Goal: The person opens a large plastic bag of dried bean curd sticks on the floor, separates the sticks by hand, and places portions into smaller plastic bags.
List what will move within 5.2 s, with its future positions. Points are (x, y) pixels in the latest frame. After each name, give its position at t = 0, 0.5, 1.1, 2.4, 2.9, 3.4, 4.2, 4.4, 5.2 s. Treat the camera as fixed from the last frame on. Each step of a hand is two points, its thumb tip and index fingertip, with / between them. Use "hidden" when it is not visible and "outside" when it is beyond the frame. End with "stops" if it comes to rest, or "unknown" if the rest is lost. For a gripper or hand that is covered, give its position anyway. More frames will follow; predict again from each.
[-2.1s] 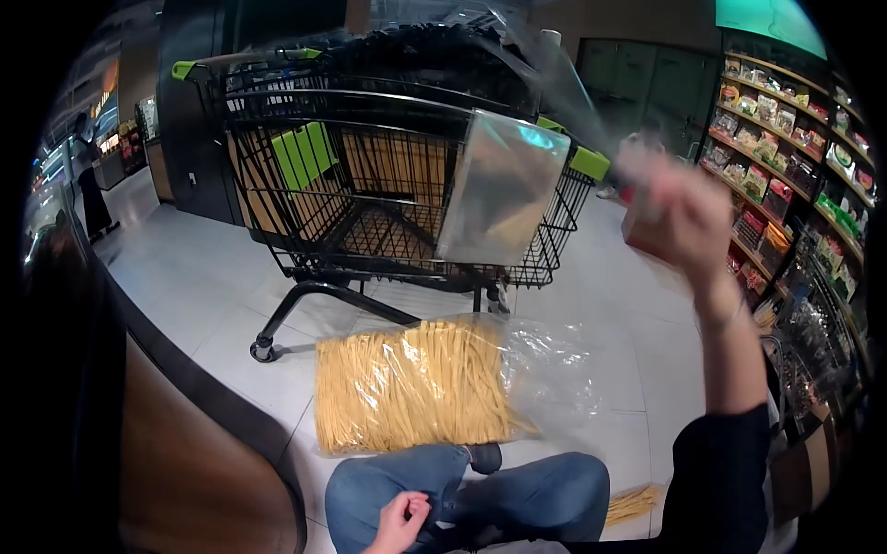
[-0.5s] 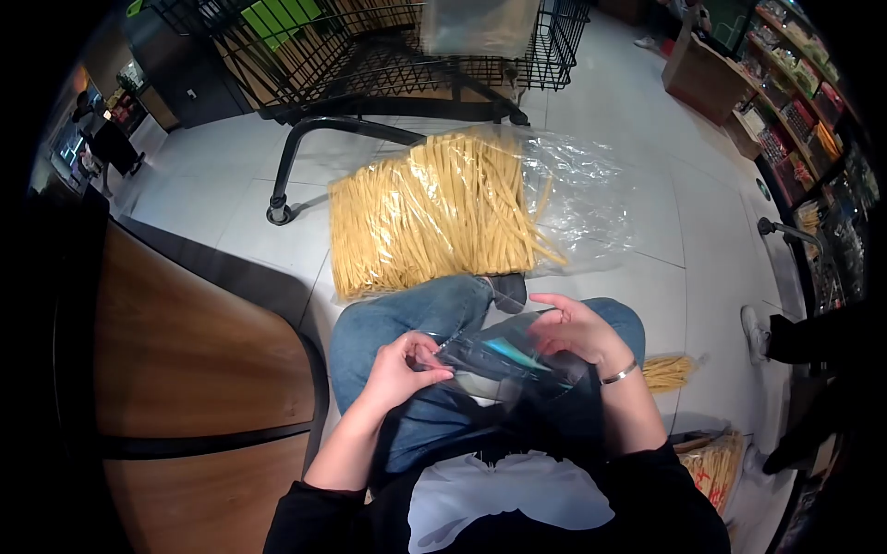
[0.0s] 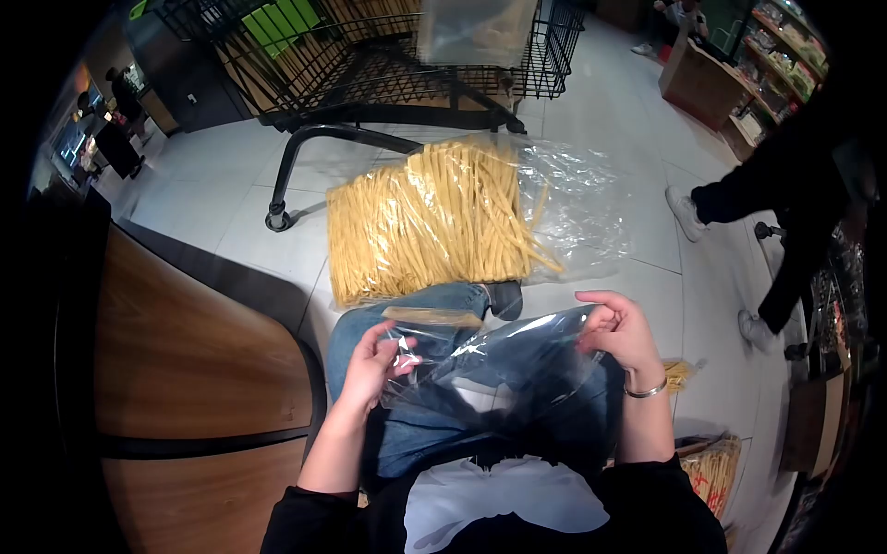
small clear plastic bag: (485, 357) (483, 341) (493, 328) (471, 351) (462, 334) (456, 348) (491, 303) (427, 263) (352, 261)
left hand: (395, 335)/(398, 322) (520, 420)/(522, 397) (489, 388)/(487, 385) (555, 417)/(550, 417) (577, 446)/(588, 429) (567, 471)/(611, 464) (502, 344)/(527, 281) (401, 271)/(379, 213) (315, 253)/(316, 238)
right hand: (580, 337)/(574, 302) (527, 404)/(525, 378) (531, 398)/(539, 372) (544, 381)/(513, 375) (512, 356)/(491, 315) (524, 399)/(489, 360) (617, 335)/(591, 331) (666, 158)/(654, 164) (532, 226)/(529, 218)

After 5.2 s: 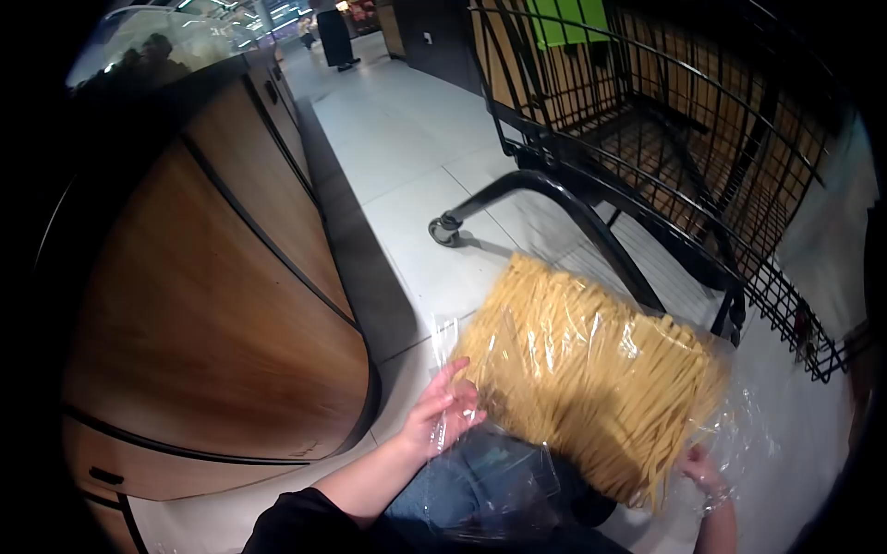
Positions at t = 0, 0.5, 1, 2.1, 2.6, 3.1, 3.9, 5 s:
small clear plastic bag: (485, 436) (494, 446) (489, 454) (496, 470) (497, 481) stops
left hand: (447, 395)/(465, 358) (454, 399)/(470, 363) (460, 400)/(475, 364) (460, 404)/(471, 371) (465, 409)/(475, 371) (457, 406)/(466, 372) stops
right hand: (678, 465)/(682, 446) (667, 451)/(682, 427) (662, 454)/(676, 432) (665, 458)/(673, 438) (634, 466)/(642, 447) (685, 468)/(679, 454) (681, 467)/(686, 459) (650, 494)/(676, 472)

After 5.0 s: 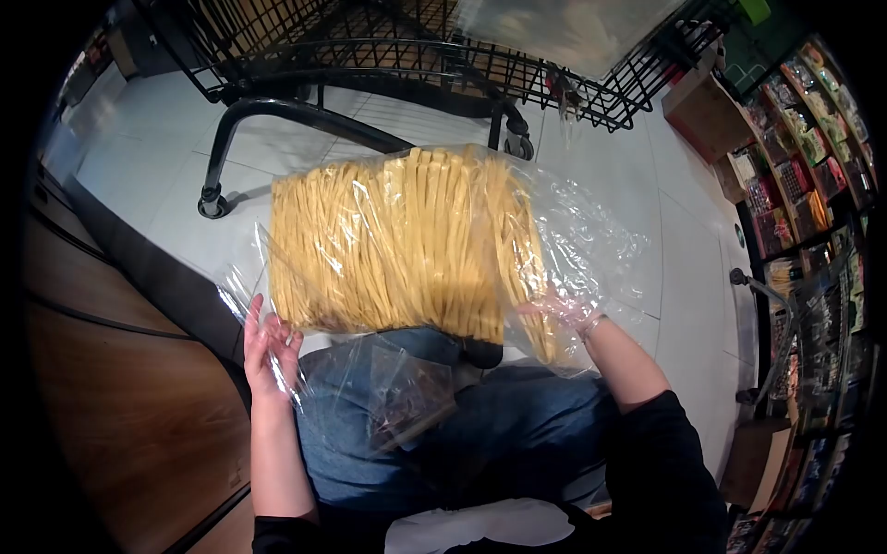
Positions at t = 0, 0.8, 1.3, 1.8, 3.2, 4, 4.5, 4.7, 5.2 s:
small clear plastic bag: (353, 377) (359, 397) (361, 409) (369, 421) (375, 427) (377, 428) (381, 428) stops
bunch of dried bean curd sticks: (527, 270) (639, 264) (594, 279) (667, 351) (700, 325) (784, 295) (694, 373) (665, 379) (657, 391)
left hand: (261, 328)/(259, 291) (262, 333)/(259, 298) (273, 345)/(267, 309) (280, 350)/(272, 311) (294, 357)/(281, 317) stops
right hand: (516, 307)/(527, 275) (653, 307)/(642, 281) (601, 317)/(598, 294) (676, 400)/(675, 378) (663, 367)/(671, 357) (739, 338)/(744, 323) (684, 423)/(667, 390) (650, 421)/(641, 381) (649, 407)/(637, 378)

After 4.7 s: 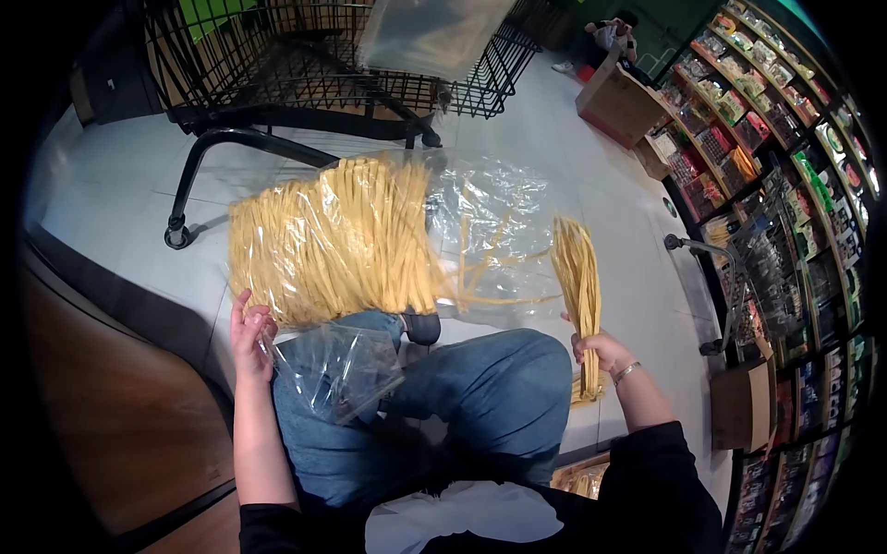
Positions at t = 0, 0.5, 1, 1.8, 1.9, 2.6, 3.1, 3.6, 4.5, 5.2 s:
small clear plastic bag: (333, 364) (326, 364) (326, 365) (354, 345) (348, 344) (385, 301) stops
bunch of dried bean curd sticks: (583, 305) (580, 319) (571, 331) (582, 328) (585, 327) (670, 269) (671, 250) (713, 221) (766, 203) (812, 282)
single dried bean curd stick: (507, 301) (507, 301) (507, 301) (507, 301) (507, 301) (507, 301) (507, 301) (540, 285) (540, 282) (554, 195)
left hand: (258, 311)/(248, 287) (258, 308)/(249, 287) (258, 309)/(247, 287) (323, 289)/(326, 276) (314, 287)/(317, 272) (501, 303)/(511, 285) (560, 329)/(579, 315) (529, 296)/(528, 294) (546, 302)/(540, 298) (538, 194)/(559, 218)
right hand: (580, 343)/(563, 315) (575, 333)/(560, 313) (570, 320)/(553, 318) (573, 327)/(559, 310) (581, 327)/(567, 306) (664, 288)/(638, 270) (669, 255)/(641, 243) (710, 232)/(678, 215) (764, 194)/(743, 169) (823, 283)/(805, 217)

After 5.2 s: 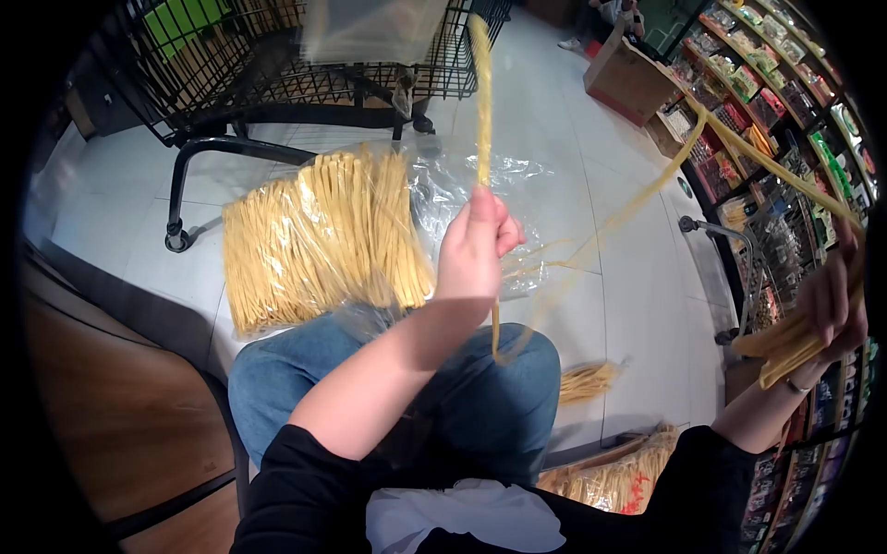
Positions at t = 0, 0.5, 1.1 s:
bunch of dried bean curd sticks: (838, 298) (428, 367) (447, 373)
single dried bean curd stick: (484, 187) (381, 431) (420, 441)
left hand: (475, 185)/(514, 210) (380, 354)/(448, 358) (396, 408)/(400, 396)
right hand: (851, 301)/(833, 209) (432, 437)/(414, 401) (440, 430)/(418, 400)

